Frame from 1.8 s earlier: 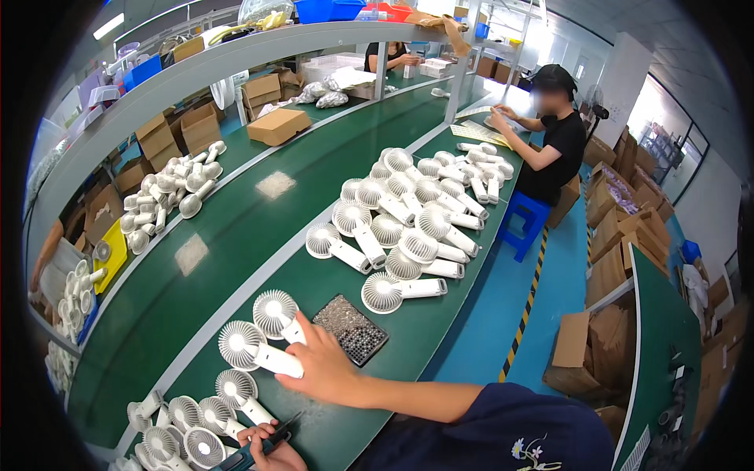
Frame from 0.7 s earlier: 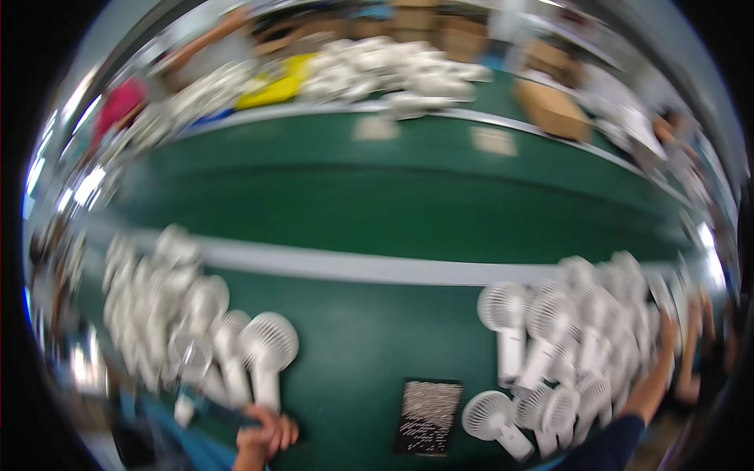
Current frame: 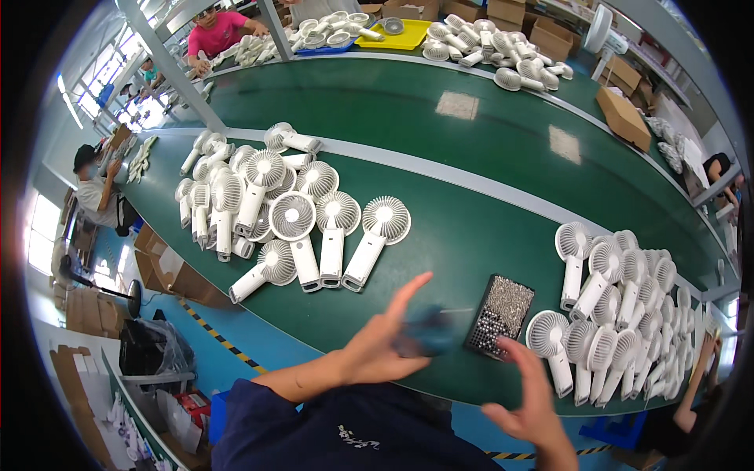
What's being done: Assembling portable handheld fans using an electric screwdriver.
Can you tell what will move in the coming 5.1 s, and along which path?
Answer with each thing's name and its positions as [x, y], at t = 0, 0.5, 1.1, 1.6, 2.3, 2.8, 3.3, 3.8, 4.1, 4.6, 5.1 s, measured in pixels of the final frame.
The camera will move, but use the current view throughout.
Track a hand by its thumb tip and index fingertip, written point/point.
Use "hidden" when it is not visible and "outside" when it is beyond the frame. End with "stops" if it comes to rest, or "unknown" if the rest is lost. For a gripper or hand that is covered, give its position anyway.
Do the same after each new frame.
teal electric screwdriver: [426, 331] [551, 390] [528, 294] [509, 291] [546, 318] [547, 326] [540, 335] [493, 350] [528, 372] [579, 351] [571, 367]
white handheld fan: [377, 235] [377, 230] [404, 228] [413, 232] [459, 266] stops
white handheld fan: [335, 230] [334, 218] [360, 217] [369, 221] [417, 253] [415, 255] [416, 258] [417, 258] [420, 259] stops
left hand: [428, 350]/[427, 285] [367, 272]/[376, 234] [397, 265]/[414, 246] [401, 272]/[422, 253] [437, 313]/[440, 305] [435, 322]/[436, 312] [431, 327]/[441, 317] [429, 323]/[438, 315] [432, 326]/[439, 317] [437, 326]/[443, 321] [441, 336]/[452, 319]
right hand: [482, 403]/[504, 349] [523, 419]/[565, 339] [549, 347]/[511, 254] [533, 335]/[486, 259] [566, 391]/[519, 278] [580, 384]/[543, 289] [551, 404]/[510, 295] [475, 357]/[473, 301] [523, 436]/[518, 329] [581, 408]/[572, 312] [587, 425]/[571, 325]

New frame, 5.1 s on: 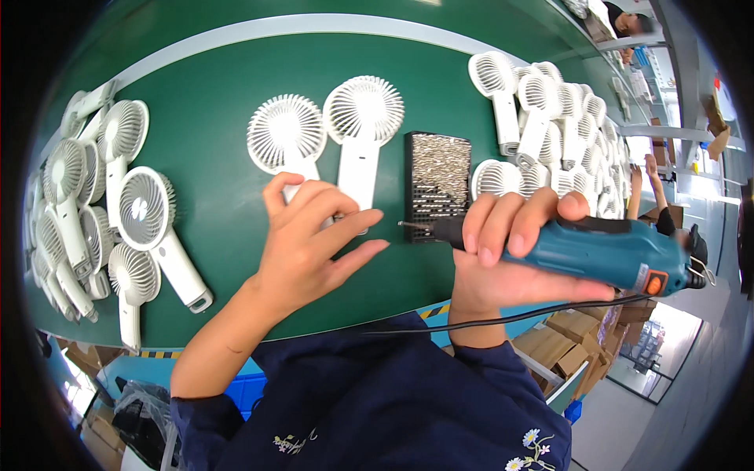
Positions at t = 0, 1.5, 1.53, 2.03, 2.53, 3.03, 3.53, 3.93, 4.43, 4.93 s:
teal electric screwdriver: [577, 251] [496, 265] [497, 266] [573, 202] [565, 204] [560, 260] [540, 264] [521, 253] [514, 247] [583, 225]
white handheld fan: [296, 159] [294, 142] [294, 142] [293, 152] [292, 153] [298, 152] stops
left hand: [367, 245]/[374, 220] [344, 222]/[352, 197] [344, 223]/[354, 196] [360, 237]/[375, 194] [361, 236]/[373, 193] [365, 244]/[364, 238] [357, 232]/[356, 219] [354, 230]/[356, 211] [347, 225]/[355, 211] [344, 225]/[346, 217]
right hand: [608, 312]/[575, 201] [555, 349]/[456, 200] [557, 350]/[461, 203] [604, 269]/[568, 153] [593, 270]/[559, 160] [601, 321]/[549, 218] [574, 341]/[501, 196] [552, 337]/[453, 188] [557, 335]/[470, 196] [602, 286]/[575, 174]

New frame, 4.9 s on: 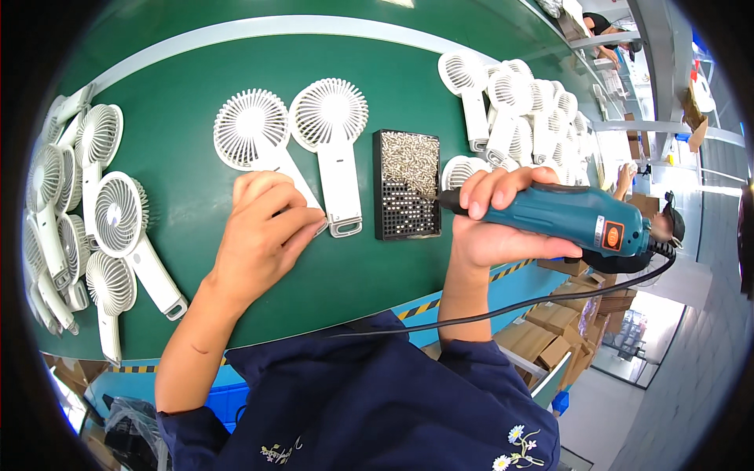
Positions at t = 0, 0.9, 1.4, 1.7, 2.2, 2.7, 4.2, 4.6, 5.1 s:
teal electric screwdriver: [554, 213] [531, 203] [518, 252] [507, 258] [494, 249] [477, 261] [200, 183] [192, 185] [192, 185]
white handheld fan: [269, 153] [269, 153] [271, 152] [270, 150] [268, 153] [269, 151] [247, 141] stops
left hand: [314, 226]/[316, 217] [315, 227]/[318, 208] [326, 243]/[326, 234] [318, 239]/[318, 231] [316, 245]/[315, 237] [311, 238]/[308, 230] [177, 223]/[143, 180] [238, 223]/[253, 172] [314, 167]/[304, 124]
right hand: [577, 273]/[543, 164] [565, 266]/[514, 152] [578, 310]/[513, 185] [574, 318]/[506, 190] [568, 306]/[479, 186] [563, 314]/[421, 203] [222, 234]/[240, 166] [330, 259]/[349, 228] [331, 237]/[368, 200]

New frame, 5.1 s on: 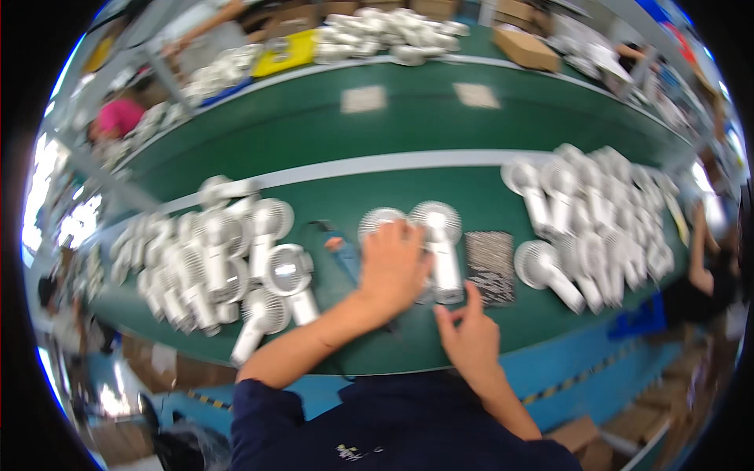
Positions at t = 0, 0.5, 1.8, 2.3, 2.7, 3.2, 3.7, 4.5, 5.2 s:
white handheld fan: [439, 241] [439, 222] [357, 261] [640, 233] [678, 241] [676, 233] stops
white handheld fan: [384, 228] [384, 228] [384, 228] [384, 228] [386, 242] [385, 212] [454, 245] [454, 244] [477, 258]
left hand: [432, 259]/[424, 230] [421, 264]/[410, 250] [346, 257]/[366, 276] [446, 311]/[433, 252] [390, 264]/[377, 238] [389, 242]/[366, 216] [458, 281]/[449, 258] [464, 251]/[468, 273] [485, 256]/[481, 277]
right hand: [442, 309]/[470, 284] [434, 268]/[449, 258] [399, 344]/[405, 343] [612, 297]/[599, 300] [672, 253]/[671, 253] [650, 237]/[644, 236] [463, 325]/[472, 324] [464, 342]/[459, 351] [464, 340]/[459, 342]

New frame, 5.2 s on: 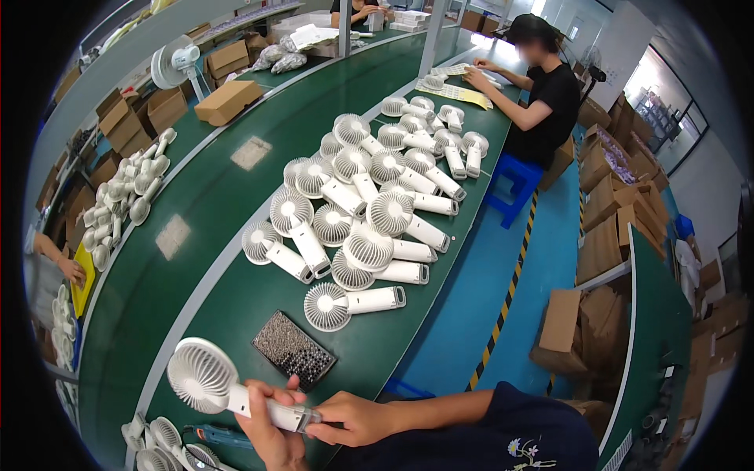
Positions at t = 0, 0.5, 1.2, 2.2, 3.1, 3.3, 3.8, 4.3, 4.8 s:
teal electric screwdriver: [226, 438] [226, 438] [210, 432] [228, 444] [216, 467] [220, 459] [257, 413] [272, 418] [288, 329]
white handheld fan: [233, 394] [307, 240] [441, 122] hidden hidden hidden hidden hidden hidden
white handheld fan with gray grille: [203, 460] [203, 460] [203, 460] [203, 460] [204, 458] [205, 452] [232, 419] [232, 401] [232, 389]
white handheld fan: outside outside outside outside outside outside [222, 433] [220, 433] [240, 436]
left hand: [242, 383]/[263, 391] [292, 401]/[280, 350] [243, 436]/[213, 431] [264, 445]/[217, 432] outside outside [274, 437]/[236, 427] [299, 429]/[271, 399] [301, 406]/[270, 379]
right hand: [312, 431]/[317, 431] [380, 294]/[369, 313] [449, 126]/[443, 135] [258, 436]/[247, 407] outside/[236, 443] [252, 462]/[239, 432] [282, 421]/[283, 403] [297, 428]/[289, 391] [385, 320]/[283, 283]

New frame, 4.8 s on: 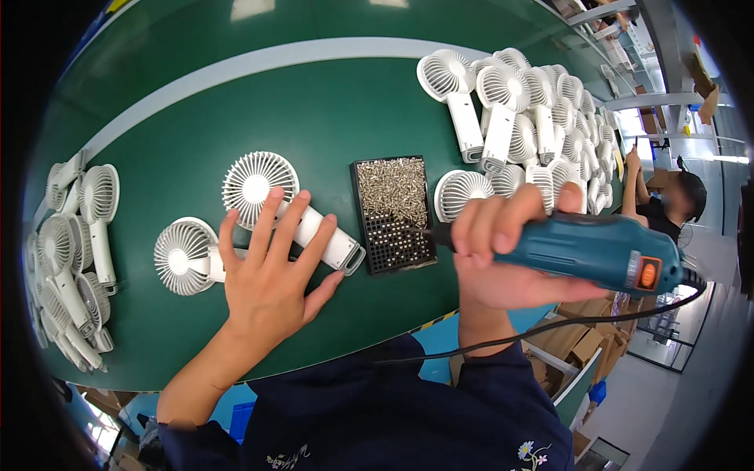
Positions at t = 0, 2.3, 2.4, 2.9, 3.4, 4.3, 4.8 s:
teal electric screwdriver: [571, 250] [472, 294] [470, 296] [507, 274] [499, 276] [433, 333] [532, 273]
left hand: [329, 277]/[325, 222] [332, 286]/[340, 226] stops
right hand: [611, 310]/[585, 193] [540, 363]/[458, 235] [541, 360]/[460, 234] [570, 344]/[505, 198] [557, 348]/[490, 205] [486, 404]/[413, 278] [581, 340]/[531, 202]

